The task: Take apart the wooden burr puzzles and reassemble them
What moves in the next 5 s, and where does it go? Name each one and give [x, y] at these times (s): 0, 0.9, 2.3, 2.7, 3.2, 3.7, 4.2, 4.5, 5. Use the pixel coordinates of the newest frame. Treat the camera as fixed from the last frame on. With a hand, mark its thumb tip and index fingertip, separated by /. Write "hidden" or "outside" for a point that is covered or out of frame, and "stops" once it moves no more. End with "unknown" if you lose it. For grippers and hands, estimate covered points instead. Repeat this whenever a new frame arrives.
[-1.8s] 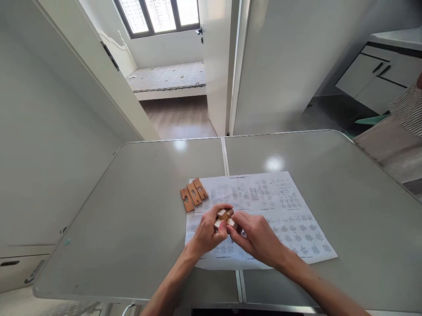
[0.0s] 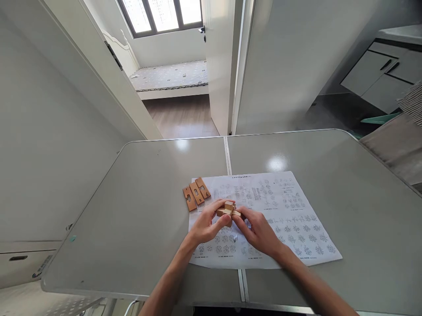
light wooden notched bar: [233, 213] [233, 216] [239, 194] [209, 180] stops
light wooden notched bar: [229, 206] [233, 206] [225, 211] [223, 214] [235, 203] [234, 205] [233, 203] stops
light wooden notched bar: [222, 212] [226, 212] [221, 220] [218, 206] [228, 200] [230, 200] [231, 198] [233, 197] [234, 196]
left hand: [230, 216]/[235, 204] [232, 218]/[238, 204] [233, 219]/[235, 208] [223, 203]/[226, 197] [228, 207]/[231, 214] [229, 209]/[227, 219] stops
right hand: [234, 216]/[237, 224] [237, 222]/[239, 227] [242, 199]/[238, 196] [233, 209]/[230, 208] [234, 208]/[234, 206] [235, 210]/[237, 218] [235, 208]/[236, 216] [236, 207]/[239, 218] [237, 205]/[238, 216]

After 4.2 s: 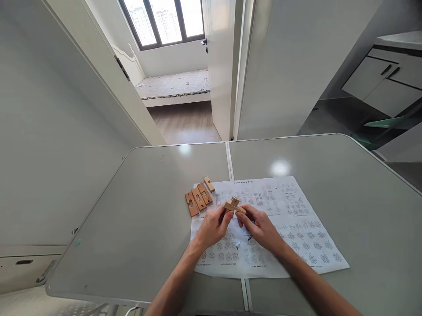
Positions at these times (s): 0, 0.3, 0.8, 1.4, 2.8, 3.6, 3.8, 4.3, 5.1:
light wooden notched bar: [235, 208] [234, 207] [233, 206] [237, 209] [207, 183] stops
light wooden notched bar: [233, 203] [235, 202] [237, 201] [239, 204] [205, 189] stops
left hand: [231, 212]/[229, 221] [233, 213]/[229, 225] [233, 212]/[228, 224] [234, 216]/[231, 222] [182, 185]/[181, 199] [182, 191]/[180, 202] [183, 193]/[181, 203] [184, 195]/[182, 204] [202, 207]/[194, 189]
right hand: [237, 212]/[239, 221] [238, 212]/[242, 223] [240, 209]/[241, 221] [235, 211]/[251, 226] [244, 184]/[245, 192] [251, 189]/[252, 196] [249, 193]/[250, 199] stops

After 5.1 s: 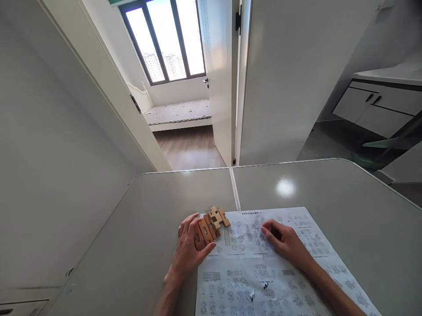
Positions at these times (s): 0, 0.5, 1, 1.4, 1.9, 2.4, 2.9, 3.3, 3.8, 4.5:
dark wooden slat with side notch: [199, 239] [203, 237] [202, 239] [202, 235] [199, 232] [197, 238] [243, 261] [245, 259] [240, 252] [221, 237]
dark wooden slat with long slot: [206, 232] [207, 231] [207, 234] [208, 228] [207, 226] [204, 233] [254, 261] [260, 259] stops
dark wooden notched slat: [211, 227] [211, 227] [212, 229] [212, 225] [210, 224] [207, 227] [256, 253] [260, 252] stops
left hand: [212, 241]/[204, 220] [215, 241]/[206, 214] [212, 240]/[205, 216] [210, 237]/[201, 215] [208, 233]/[197, 213] [209, 235]/[198, 214] [256, 276]/[249, 233] [265, 277]/[260, 233] [251, 280]/[243, 230] [205, 223]/[233, 228]
right hand: [263, 229]/[265, 236] [262, 228]/[263, 235] [261, 228]/[262, 234] [261, 227]/[262, 234] [261, 226]/[262, 233] [260, 227]/[262, 234] [260, 226]/[262, 233] [260, 226]/[262, 232] [259, 242]/[258, 233] [265, 280]/[250, 235]

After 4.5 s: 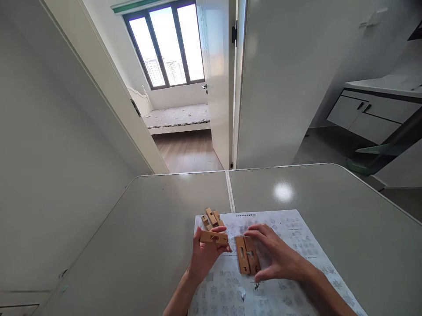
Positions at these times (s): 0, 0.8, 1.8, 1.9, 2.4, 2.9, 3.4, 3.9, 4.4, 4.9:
dark wooden slat with side notch: [214, 238] [216, 253] [230, 236] [229, 236] [229, 236] [230, 234] [233, 246] [230, 250] [228, 246] hidden
dark wooden notched slat: [252, 255] [260, 226] [240, 247] [240, 245] [239, 245] [248, 232] stops
left hand: [200, 224]/[226, 230] [221, 236]/[229, 231] [225, 236]/[236, 231] [224, 237]/[234, 228] [228, 244]/[232, 226] [227, 236]/[236, 236] [228, 240]/[230, 249] [221, 237]/[221, 244] [220, 239]/[221, 237] [250, 281]/[243, 236]
right hand: [256, 282]/[243, 237] [265, 237]/[254, 211] [245, 251]/[243, 257] [243, 249]/[241, 255] [241, 245]/[238, 254] [257, 227]/[247, 239] [253, 228]/[255, 244] stops

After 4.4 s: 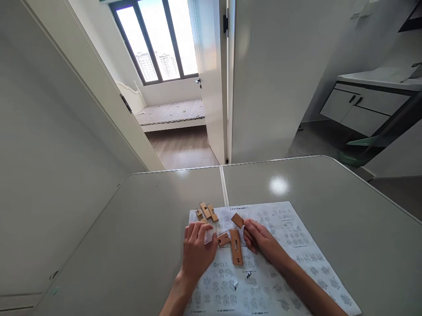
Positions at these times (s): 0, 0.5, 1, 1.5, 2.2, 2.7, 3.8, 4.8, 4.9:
dark wooden slat with long slot: [236, 248] [235, 252] [223, 235] [226, 239] [228, 243] [225, 251] [231, 252] [234, 255] [234, 257]
dark wooden notched slat: [241, 223] [241, 224] [233, 234] [233, 236] [234, 239] [238, 242] [237, 245] [238, 249] [239, 250]
left hand: [213, 234]/[214, 232] [242, 273]/[235, 230] [226, 245]/[221, 220] [227, 250]/[225, 222] [230, 256]/[226, 221] [243, 274]/[227, 222] [245, 275]/[230, 223] [242, 284]/[232, 226] [236, 277]/[232, 227]
right hand: [245, 220]/[246, 235] [245, 221]/[247, 235] [235, 239]/[229, 238] [236, 240]/[233, 238] [235, 236]/[239, 240] [240, 236]/[243, 240] [239, 234]/[243, 243] [237, 237]/[229, 243] [237, 238]/[228, 243]

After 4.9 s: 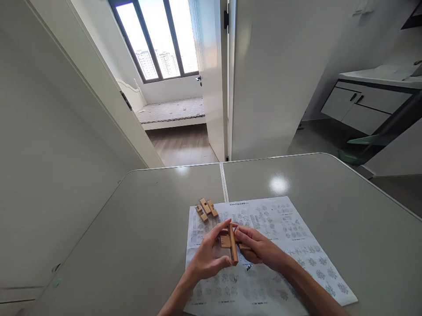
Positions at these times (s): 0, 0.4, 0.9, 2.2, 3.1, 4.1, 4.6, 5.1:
dark wooden slat with side notch: hidden hidden [221, 231] [251, 224] [240, 245] [231, 243] [228, 243] [228, 236]
dark wooden slat with long slot: [233, 244] [234, 254] [208, 243] [223, 243] [228, 258] [226, 259] [223, 255] [230, 250]
dark wooden notched slat: [238, 243] [235, 253] [205, 227] [220, 229] [225, 242] [222, 236] [221, 232] [223, 227]
left hand: [234, 268]/[231, 221] [232, 269]/[232, 238] [194, 213]/[207, 232] [212, 221]/[220, 235] [226, 230]/[223, 246] [223, 230]/[221, 243] [217, 225]/[225, 238] [219, 228]/[226, 222]
right hand: [236, 231]/[227, 237] [235, 233]/[234, 247] [229, 238]/[224, 234] [249, 212]/[248, 223] [239, 239]/[229, 244] [237, 235]/[230, 236] [234, 234]/[232, 242] [236, 227]/[234, 237]

